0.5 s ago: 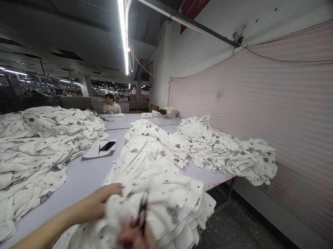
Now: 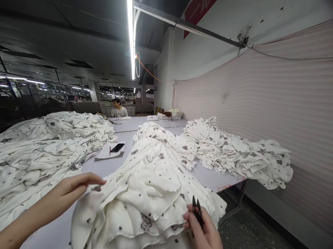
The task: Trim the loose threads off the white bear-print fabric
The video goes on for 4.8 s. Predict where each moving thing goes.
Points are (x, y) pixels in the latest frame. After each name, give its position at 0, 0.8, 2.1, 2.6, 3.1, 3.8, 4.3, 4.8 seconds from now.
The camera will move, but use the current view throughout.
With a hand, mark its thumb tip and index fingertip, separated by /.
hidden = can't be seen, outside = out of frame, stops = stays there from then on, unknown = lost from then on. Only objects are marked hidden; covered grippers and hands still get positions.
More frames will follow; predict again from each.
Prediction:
black thread snips: (197, 211) (178, 203) (177, 200) (179, 207) (182, 202) (218, 217) (205, 230) (203, 222)
white bear-print fabric piece: (148, 190) (154, 185) (153, 184) (151, 184) (153, 184) (156, 181) (158, 186) (158, 184)
left hand: (96, 183)/(105, 182) (151, 196)/(158, 196) (168, 199)/(169, 195) (171, 199)/(168, 202) (176, 202)/(174, 204) (179, 195)/(177, 202) (169, 202)/(163, 203) (179, 207)/(183, 211)
right hand: (190, 207)/(186, 203) (173, 205)/(169, 195) (171, 197)/(168, 198) (172, 206)/(169, 202) (176, 204)/(175, 215) (207, 209)/(203, 214) (193, 224)/(190, 224) (194, 219)/(192, 209)

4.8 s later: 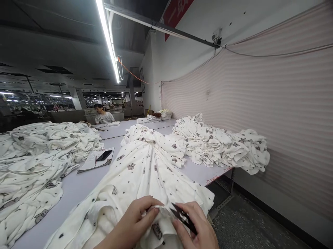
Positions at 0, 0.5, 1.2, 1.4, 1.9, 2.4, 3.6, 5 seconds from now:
black thread snips: (183, 217) (182, 225) (178, 226) (177, 225) (177, 213) (177, 214) (181, 216) (168, 199)
left hand: (159, 207)/(165, 211) (154, 215)/(165, 211) (153, 215)/(164, 212) (155, 211)/(162, 211) (162, 206)/(163, 205) (162, 202)/(162, 206) (154, 190)/(158, 192) (144, 202)/(148, 206)
right hand: (175, 216)/(173, 207) (173, 222)/(170, 219) (169, 225)/(166, 222) (169, 220)/(170, 217) (167, 207)/(164, 209) (170, 211)/(168, 205) (173, 210)/(174, 213) (168, 201)/(164, 200)

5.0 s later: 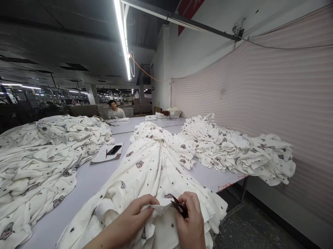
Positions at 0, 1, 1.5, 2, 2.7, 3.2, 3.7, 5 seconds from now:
black thread snips: (180, 206) (170, 208) (174, 214) (179, 200) (165, 201) (191, 202) (214, 221) (207, 211)
white bear-print fabric piece: (152, 187) (148, 186) (149, 185) (148, 183) (149, 184) (152, 188) (159, 188) (155, 184)
left hand: (155, 206)/(159, 211) (154, 201)/(155, 201) (153, 198)/(153, 199) (160, 198)/(161, 204) (158, 198)/(159, 203) (140, 166)/(143, 167) (174, 204)/(176, 210) (173, 205)/(177, 209)
right hand: (180, 208)/(176, 206) (167, 207)/(164, 199) (162, 208)/(162, 204) (168, 198)/(168, 200) (162, 203)/(158, 200) (186, 204)/(184, 210) (204, 216)/(201, 214) (199, 205)/(199, 206)

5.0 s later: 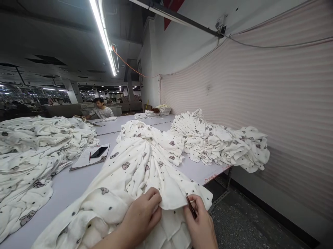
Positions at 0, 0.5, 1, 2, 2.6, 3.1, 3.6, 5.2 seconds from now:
black thread snips: (191, 207) (176, 214) (176, 201) (169, 199) (166, 202) (170, 202) (157, 163) (166, 195)
white bear-print fabric piece: (138, 185) (137, 186) (137, 183) (136, 181) (135, 179) (130, 184) (105, 198) hidden
left hand: (157, 206)/(161, 209) (153, 203)/(155, 208) (151, 203)/(157, 200) (155, 195)/(155, 199) (154, 192)/(153, 196) (151, 183)/(153, 187) (94, 133)/(100, 137) unknown
right hand: (183, 202)/(184, 203) (170, 211)/(166, 207) (172, 199)/(170, 197) (161, 195)/(158, 197) (161, 199)/(159, 194) (163, 198)/(164, 198) (150, 159)/(155, 162) (156, 186)/(151, 185)

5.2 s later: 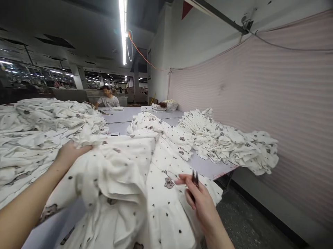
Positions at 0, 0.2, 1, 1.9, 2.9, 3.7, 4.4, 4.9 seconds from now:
black thread snips: (195, 184) (218, 222) (203, 219) (209, 215) (205, 212) (204, 201) (201, 194) (205, 218)
white bear-print fabric piece: hidden (119, 181) (139, 171) stops
white bear-print fabric piece: (169, 197) (166, 203) (183, 202) (185, 194) (182, 194) (183, 189) (184, 188) (173, 194)
right hand: (185, 175)/(178, 174) (209, 215)/(203, 211) (197, 212)/(195, 206) (201, 216)/(194, 210) (199, 207)/(197, 205) (197, 196)/(195, 199) (203, 193)/(198, 202) (200, 216)/(198, 220)

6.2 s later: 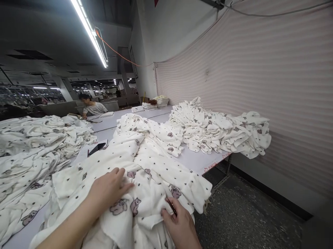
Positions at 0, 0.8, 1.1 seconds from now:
black thread snips: (172, 207) (180, 187) (168, 209)
white bear-print fabric piece: (146, 204) (151, 194) (150, 193)
left hand: (133, 181)/(124, 182) (156, 197)/(155, 205) (156, 193)/(157, 200)
right hand: (165, 209)/(163, 205) (176, 184)/(178, 185) (161, 203)/(160, 196)

